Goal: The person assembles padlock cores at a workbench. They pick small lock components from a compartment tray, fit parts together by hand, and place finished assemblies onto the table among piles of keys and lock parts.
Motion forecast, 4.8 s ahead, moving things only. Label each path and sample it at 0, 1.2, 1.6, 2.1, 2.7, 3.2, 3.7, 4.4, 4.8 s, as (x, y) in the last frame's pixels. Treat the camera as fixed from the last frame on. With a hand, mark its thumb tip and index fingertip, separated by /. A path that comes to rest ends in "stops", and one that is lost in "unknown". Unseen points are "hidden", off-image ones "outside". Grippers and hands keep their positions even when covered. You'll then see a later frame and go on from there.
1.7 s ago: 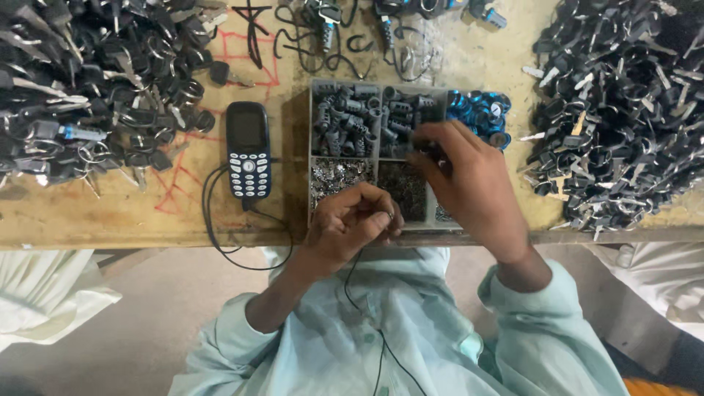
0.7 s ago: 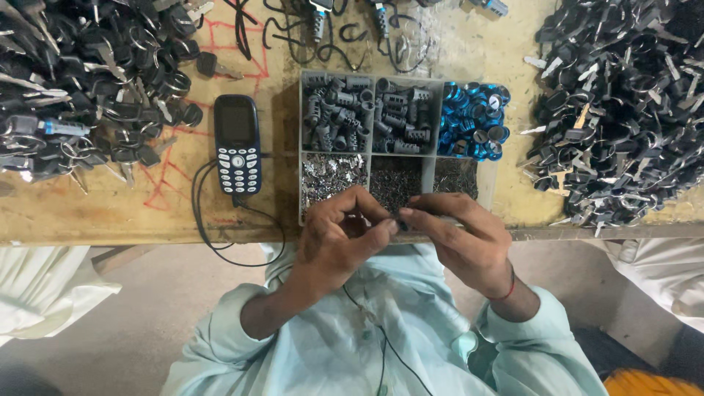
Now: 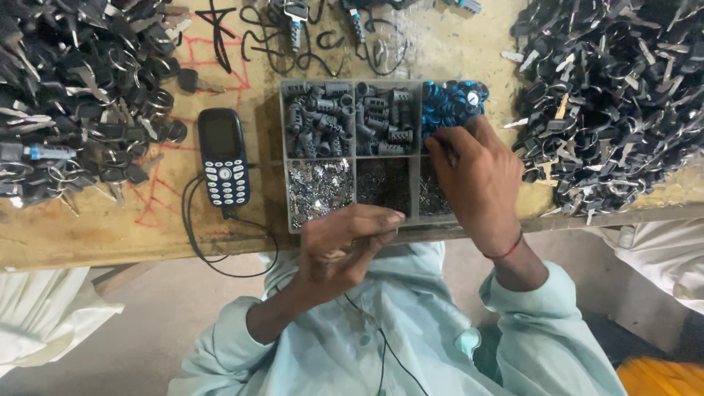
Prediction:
grey lock cylinder: hidden hidden hidden (388, 238) (478, 215) (556, 195) (506, 156) stops
blue lock cap: hidden (411, 215) (406, 226) (399, 241) (405, 240) (569, 203) (505, 167) stops
black-headed keys on a ring: hidden hidden hidden hidden (445, 241) (565, 218) (502, 182) stops
left hand: (386, 233)/(389, 223) (385, 244)/(397, 226) (395, 245)/(400, 217) (393, 244)/(402, 224) (386, 242)/(403, 225) (385, 245)/(377, 212) (319, 213)/(311, 208) (378, 224)/(377, 211) (383, 228)/(393, 212)
right hand: (435, 140)/(442, 134) (425, 218)/(424, 210) (402, 238)/(404, 214) (545, 130)/(546, 122) (435, 243)/(446, 224) (557, 184)/(562, 165) (378, 206)/(383, 196) (409, 214)/(401, 217) (408, 214)/(397, 215)

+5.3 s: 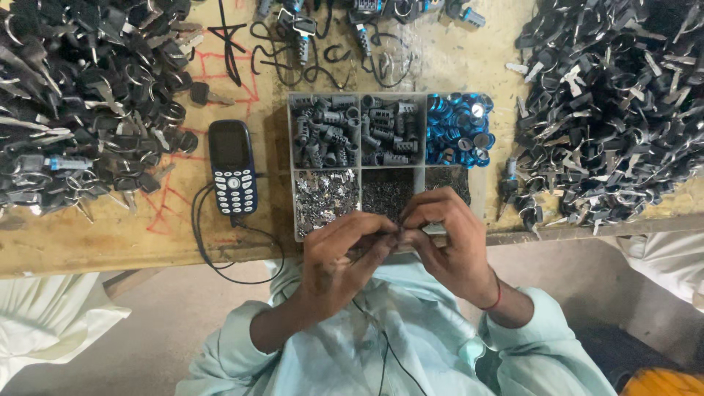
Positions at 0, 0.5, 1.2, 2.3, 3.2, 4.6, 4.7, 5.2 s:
left hand: (389, 241)/(388, 228) (391, 246)/(394, 237) (388, 242)/(389, 233) (398, 245)/(397, 233) (388, 254)/(390, 243) (396, 243)/(394, 239) (396, 245)/(395, 239) (404, 248)/(403, 228)
right hand: (404, 233)/(416, 219) (407, 239)/(404, 211) (446, 209)/(452, 202) (411, 246)/(412, 237) (407, 248)/(402, 243) (416, 237)/(404, 220) (422, 245)/(406, 226) (409, 251)/(408, 222)

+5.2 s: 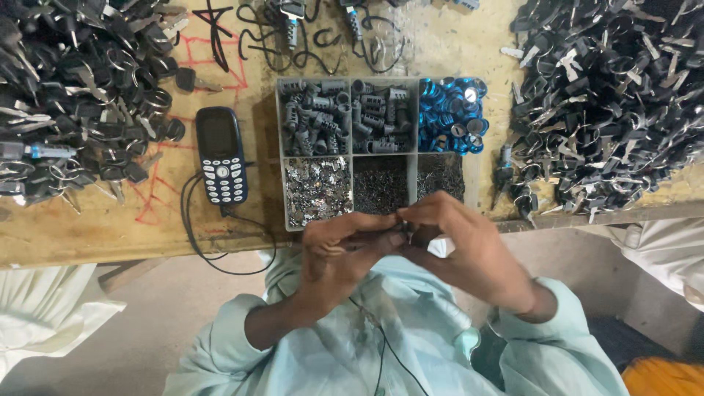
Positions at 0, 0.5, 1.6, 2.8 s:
black-headed keys on a ring: (503, 179) (503, 179) (503, 179) (488, 246)
grey lock cylinder: (405, 230) (403, 219) (397, 258) (408, 243)
blue lock cap: hidden (430, 205) hidden (419, 243)
left hand: (398, 238)/(397, 218) (388, 238)/(404, 223) (394, 267)/(408, 243) (408, 244)/(420, 225)
right hand: (404, 242)/(402, 212) (440, 214)/(429, 199) (396, 256)/(393, 217) (471, 237)/(485, 231)

